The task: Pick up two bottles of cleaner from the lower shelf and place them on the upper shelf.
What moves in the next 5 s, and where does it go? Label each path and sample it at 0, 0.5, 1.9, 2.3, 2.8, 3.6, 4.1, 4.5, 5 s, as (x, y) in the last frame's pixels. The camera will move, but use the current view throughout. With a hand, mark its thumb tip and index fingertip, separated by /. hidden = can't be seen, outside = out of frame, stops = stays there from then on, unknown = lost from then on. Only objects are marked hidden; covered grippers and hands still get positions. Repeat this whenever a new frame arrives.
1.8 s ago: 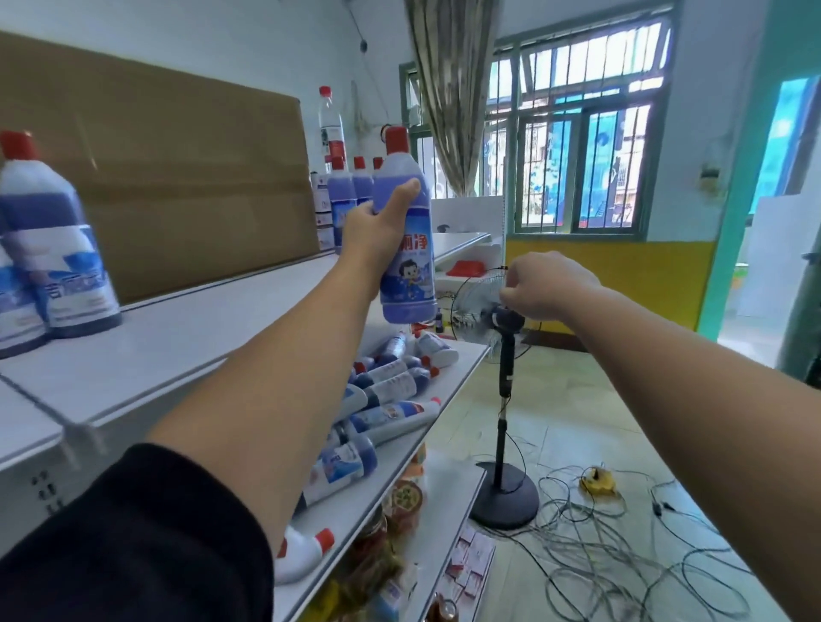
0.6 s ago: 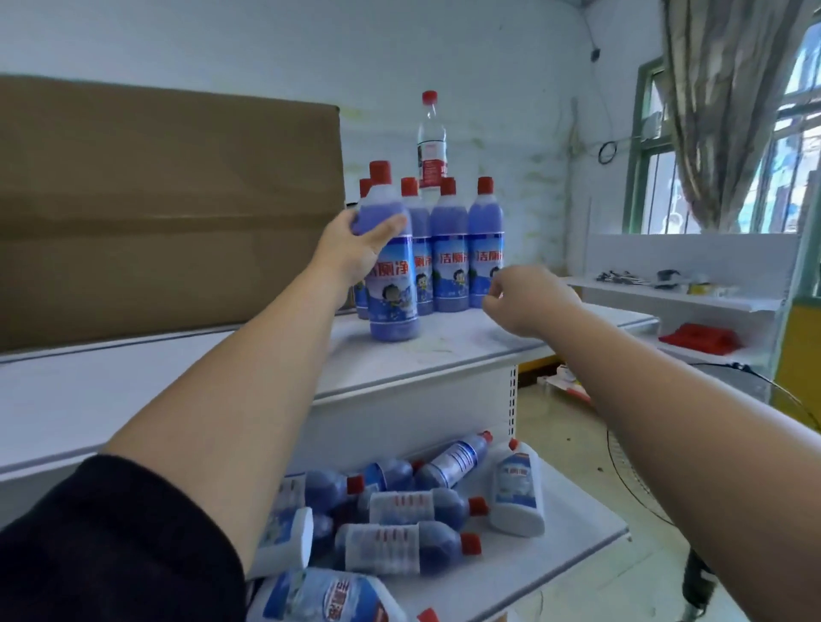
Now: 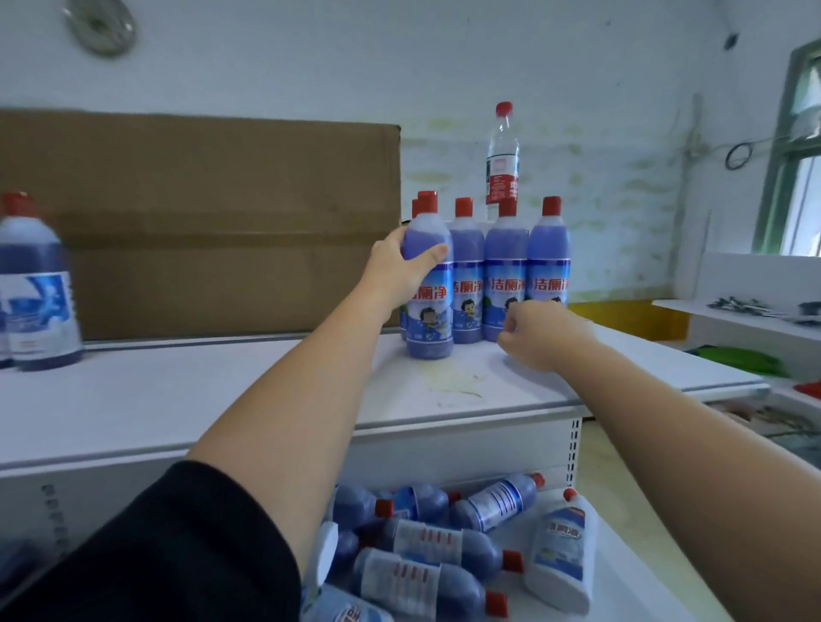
left hand: (444, 243)/(422, 228) (441, 247)/(421, 233) (282, 409)/(262, 422) outside outside outside outside outside outside
right hand: (502, 331)/(511, 334) (503, 339)/(509, 343) (440, 381)/(455, 382) (169, 429)/(204, 423) outside outside outside outside outside

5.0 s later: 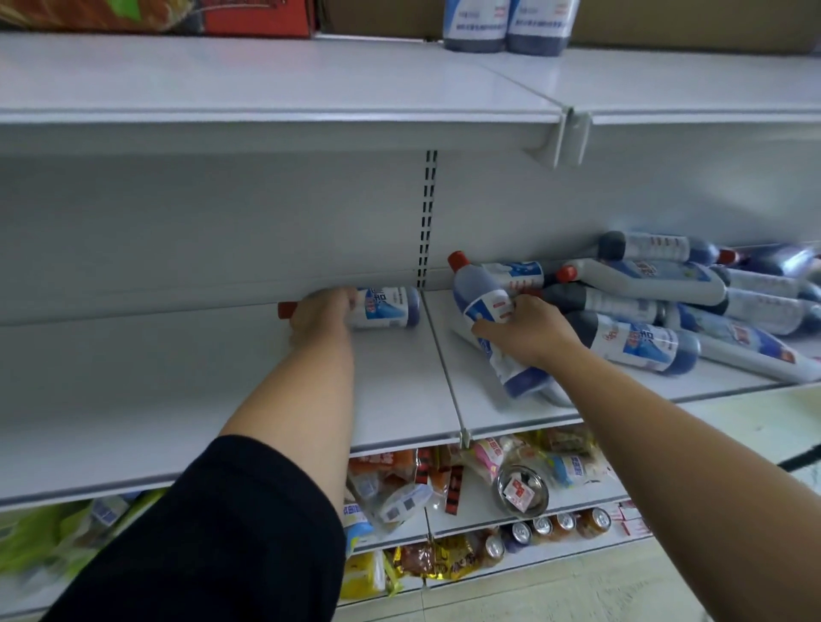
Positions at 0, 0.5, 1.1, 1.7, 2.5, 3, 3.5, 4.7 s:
blue cleaner bottle with white label: (361, 308) (366, 309) (340, 432) hidden hidden hidden outside outside
blue cleaner bottle with white label: (496, 326) (483, 306) (487, 405) hidden hidden hidden outside outside
left hand: (358, 296)/(340, 303) (361, 287)/(350, 287) (344, 352)/(373, 401) unknown
right hand: (477, 319)/(498, 324) (465, 294)/(493, 298) (466, 364)/(470, 379) unknown

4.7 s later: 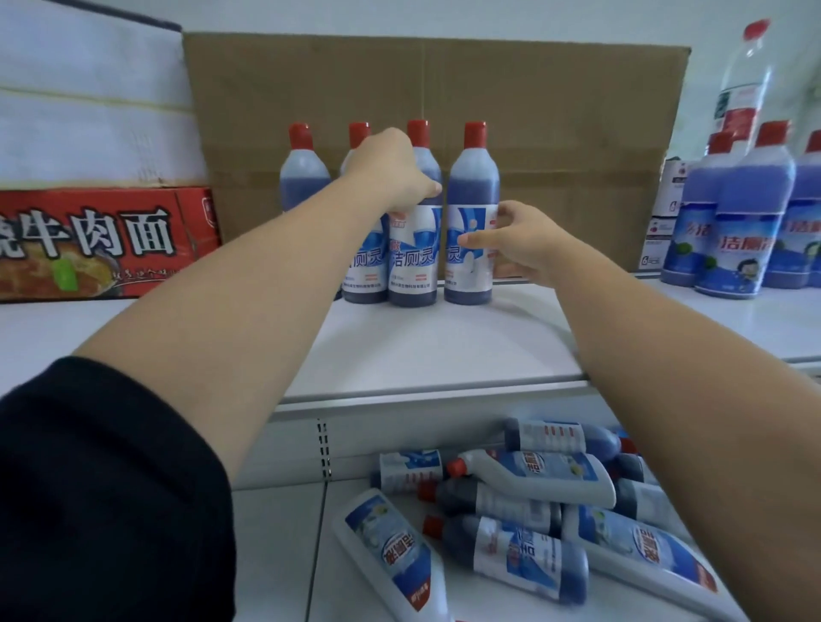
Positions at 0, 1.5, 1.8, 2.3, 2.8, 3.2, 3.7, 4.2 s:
white angled-neck cleaner bottle: (395, 558) (395, 558) (395, 558) (395, 558) (395, 558) (409, 581) (388, 594) outside
blue cleaner bottle with white label: (511, 555) (511, 555) (511, 555) (511, 555) (511, 555) (499, 553) (495, 571) (506, 601)
left hand: (439, 183)/(408, 183) (417, 351)/(397, 355) (378, 422)/(368, 380) outside/(321, 561) (404, 592)/(402, 541) (423, 579)/(430, 509) (404, 603)/(380, 533) (382, 610)/(335, 610)
right hand: (457, 246)/(472, 222) (475, 344)/(472, 331) (465, 401)/(457, 368) outside/(459, 589) (511, 579)/(514, 546) (509, 574)/(519, 544) (482, 600)/(505, 548) (467, 609)/(520, 564)

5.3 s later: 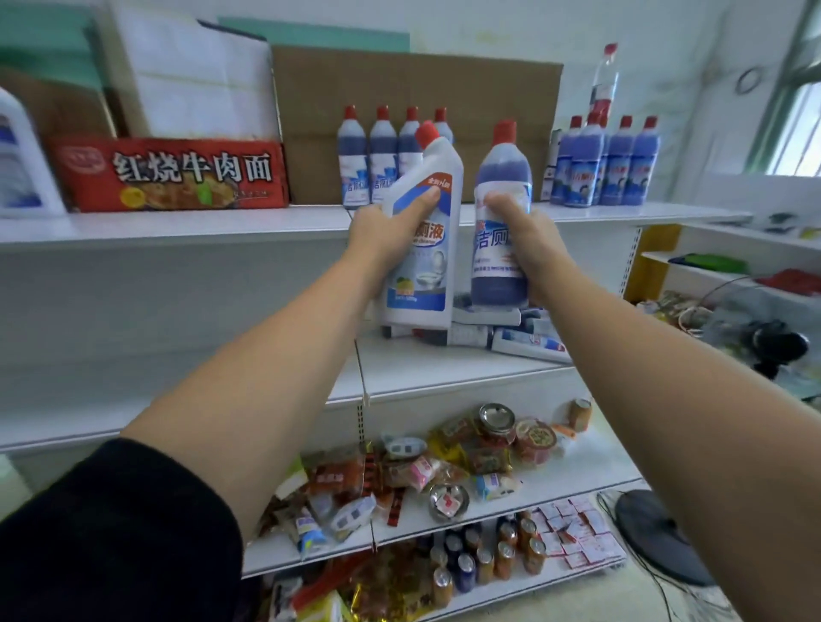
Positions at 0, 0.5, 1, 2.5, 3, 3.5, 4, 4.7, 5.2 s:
white angled-neck cleaner bottle: (422, 233) (366, 163) (319, 139) (297, 154) (293, 152) (267, 150) (153, 164) outside outside
blue cleaner bottle with white label: (500, 221) (442, 152) (386, 146) (353, 160) stops
left hand: (439, 194)/(425, 212) (378, 122)/(366, 149) (327, 110)/(314, 128) (305, 134)/(300, 144) (305, 134)/(300, 143) (278, 126)/(273, 134) (163, 135)/(155, 149) outside outside
right hand: (481, 203)/(483, 214) (415, 151)/(438, 144) (370, 147)/(382, 142) (348, 174)/(361, 161) (347, 181)/(361, 185) (353, 202)/(360, 196) (274, 223)/(282, 221) (7, 211)/(29, 212) (21, 197)/(44, 202)

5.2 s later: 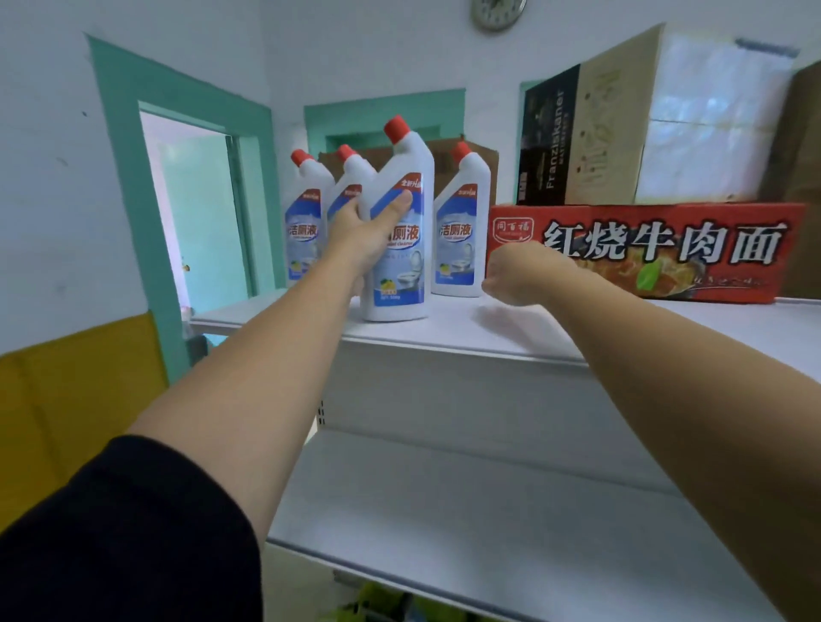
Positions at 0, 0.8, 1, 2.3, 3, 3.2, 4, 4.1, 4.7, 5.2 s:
left hand: (408, 190)/(393, 203) (422, 213)/(410, 181) (416, 214)/(399, 188) (679, 358)/(635, 353) outside outside outside outside outside outside
right hand: (485, 280)/(496, 285) (491, 284)/(501, 292) (496, 284)/(506, 293) (743, 375)/(764, 380) unknown

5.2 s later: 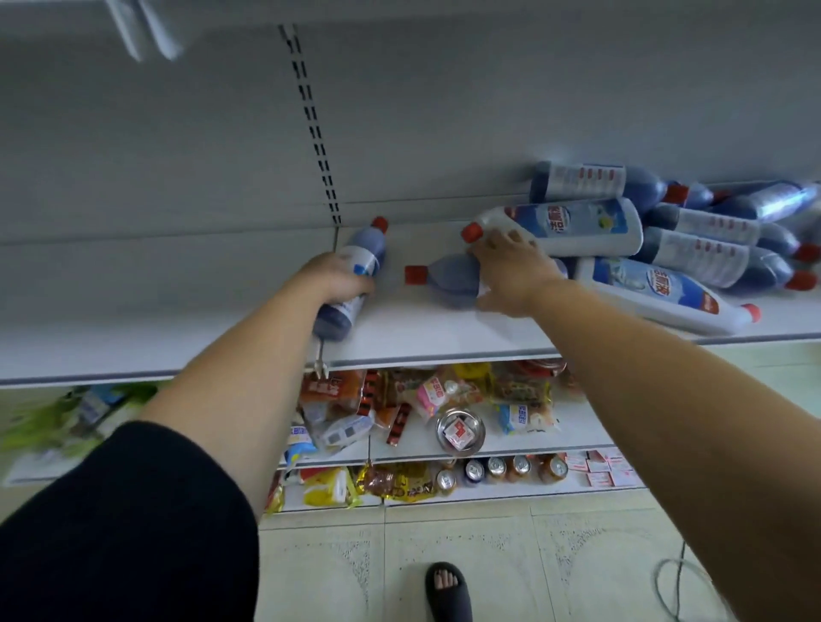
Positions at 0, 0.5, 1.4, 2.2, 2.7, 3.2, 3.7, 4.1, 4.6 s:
blue cleaner bottle with white label: (351, 280) (362, 260) (463, 259) hidden hidden outside outside outside outside
blue cleaner bottle with white label: (481, 276) (467, 262) outside hidden outside outside outside outside outside
left hand: (372, 285)/(351, 275) (379, 255)/(365, 272) unknown
right hand: (472, 299)/(471, 252) (439, 242)/(465, 248) unknown

